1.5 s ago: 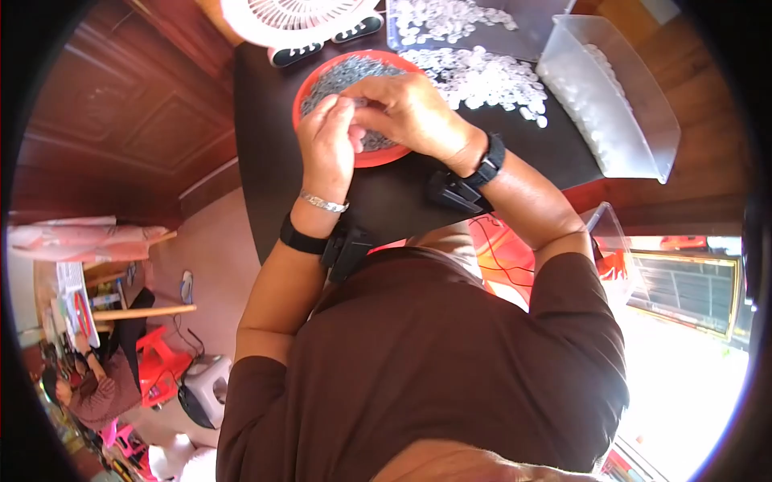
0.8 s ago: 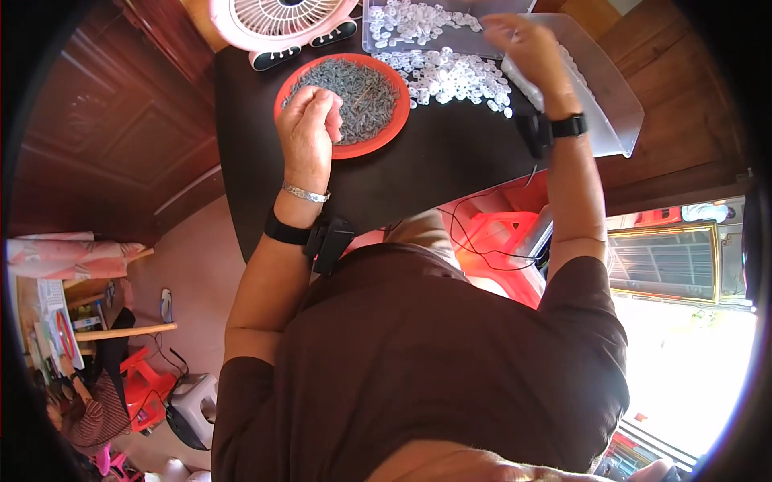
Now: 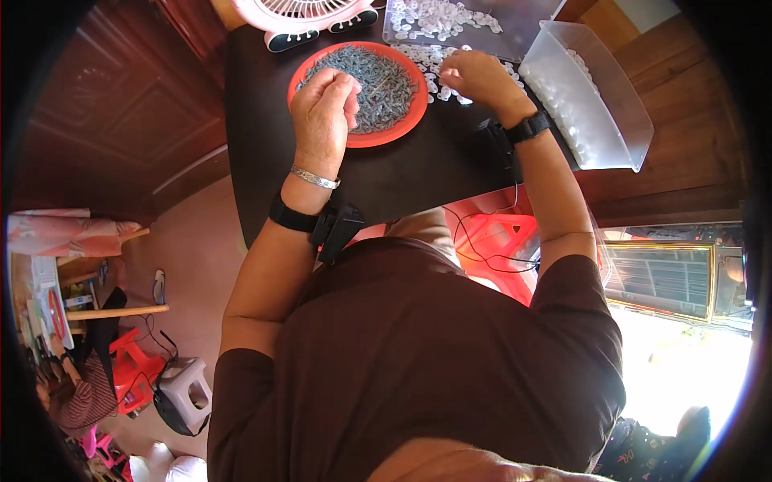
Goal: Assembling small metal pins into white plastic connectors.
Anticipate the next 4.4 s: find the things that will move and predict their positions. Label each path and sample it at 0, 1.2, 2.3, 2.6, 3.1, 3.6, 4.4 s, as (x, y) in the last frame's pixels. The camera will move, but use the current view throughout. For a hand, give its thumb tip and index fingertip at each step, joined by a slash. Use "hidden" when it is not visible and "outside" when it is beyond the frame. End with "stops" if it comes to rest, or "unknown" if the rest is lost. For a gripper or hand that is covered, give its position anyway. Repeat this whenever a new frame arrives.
right hand: (448, 73)/(449, 75) (365, 90)/(364, 74) (376, 102)/(376, 96) (369, 83)/(371, 80) (365, 78)/(373, 82) (368, 66)/(365, 78) (363, 76)/(365, 88)

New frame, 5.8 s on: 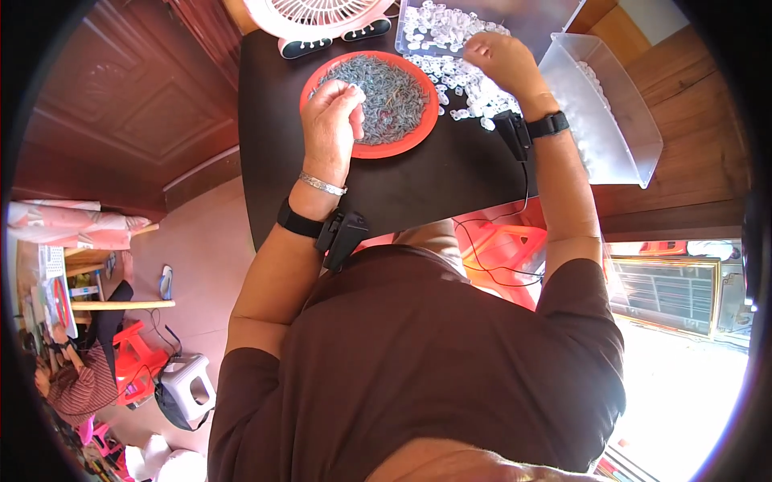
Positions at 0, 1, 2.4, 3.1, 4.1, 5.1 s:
left hand: (356, 89)/(362, 102) (360, 89)/(364, 103) (340, 89)/(349, 95) (346, 91)/(355, 97) stops
right hand: (467, 53)/(471, 49) (450, 55)/(454, 52) (370, 80)/(360, 86) (372, 82)/(359, 78) (366, 88)/(354, 90) (375, 99)/(365, 90)

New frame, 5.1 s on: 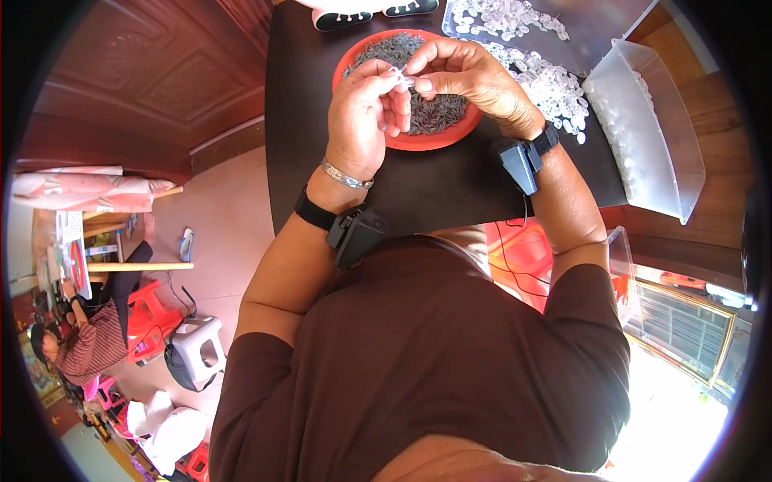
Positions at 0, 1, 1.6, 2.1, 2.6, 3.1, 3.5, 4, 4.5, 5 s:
white two-hole connector cap: (407, 81) (407, 73) (408, 77) (402, 82) (405, 75) (407, 69) (412, 65) (419, 69) (420, 68) (421, 59)
right hand: (419, 84)/(408, 73) (417, 78)/(399, 63) (417, 74)/(400, 68) (408, 75)/(395, 74) (414, 73)/(398, 63) (416, 67)/(402, 57) (422, 62)/(407, 53) (429, 61)/(411, 57) (429, 60)/(411, 56) (431, 54)/(410, 48)

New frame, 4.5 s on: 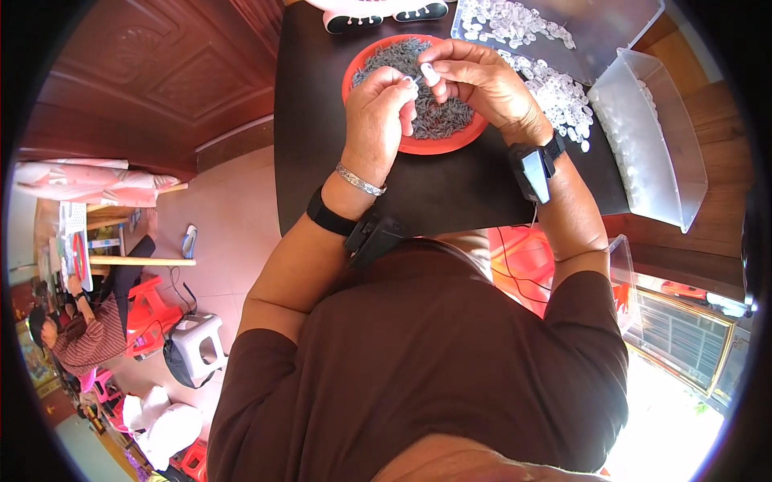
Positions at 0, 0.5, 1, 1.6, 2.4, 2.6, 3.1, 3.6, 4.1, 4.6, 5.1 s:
white two-hole connector cap: (429, 74) (431, 64) (417, 75) (418, 64) (410, 74) (410, 72) (412, 74) (412, 78) stops
right hand: (439, 66)/(420, 61) (440, 60)/(420, 53) (429, 71)/(420, 66) (434, 59)/(426, 57) (423, 76)/(412, 63) (421, 81)/(411, 66) (411, 98)/(408, 69) (407, 100)/(406, 66) (405, 102)/(406, 76) (410, 97)/(407, 83) (403, 98)/(405, 73)

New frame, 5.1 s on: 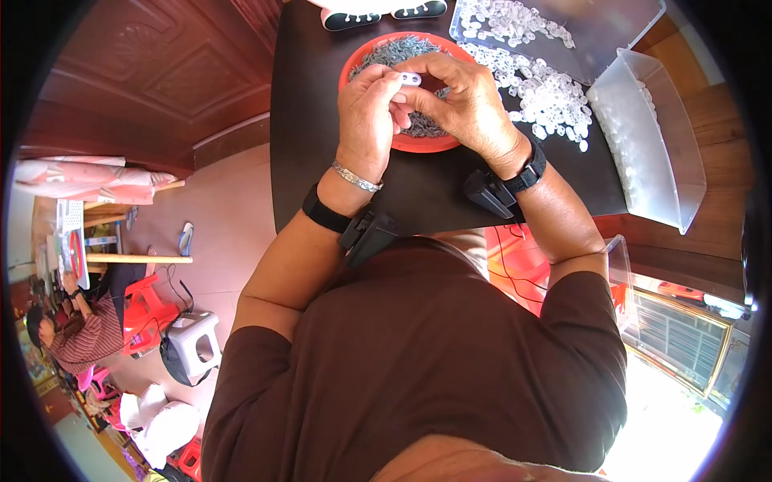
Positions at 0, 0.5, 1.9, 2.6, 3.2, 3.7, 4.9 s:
left hand: (392, 74)/(407, 81) (394, 74)/(409, 89) (389, 68)/(403, 78) (389, 68)/(407, 86) (392, 65)/(412, 88) (383, 62)/(404, 91) (377, 64)/(404, 80)
right hand: (400, 95)/(402, 70) (406, 97)/(405, 78) (404, 97)/(399, 68) (409, 86)/(401, 64) (415, 79)/(398, 53) (403, 92)/(402, 67) (407, 89)/(402, 64)

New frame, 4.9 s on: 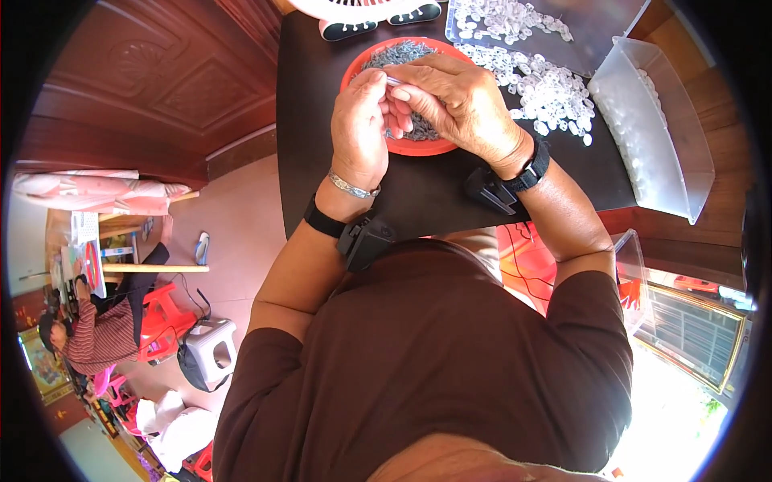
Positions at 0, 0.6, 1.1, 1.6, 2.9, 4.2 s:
white plastic connector base: (393, 82) (402, 85) (406, 91) (409, 85) (401, 200) (398, 187)
white two-hole connector cap: (394, 81) (403, 84) (407, 90) (410, 84) (402, 199) (399, 186)
left hand: (372, 73)/(400, 87) (390, 74)/(408, 86) (391, 80)/(411, 90) (392, 77)/(411, 87) (392, 182)/(399, 199) (383, 175)/(390, 193)
right hand: (404, 95)/(396, 71) (402, 102)/(397, 71) (405, 103)/(404, 82) (406, 103)/(408, 77) (402, 216)/(406, 194) (416, 189)/(403, 199)

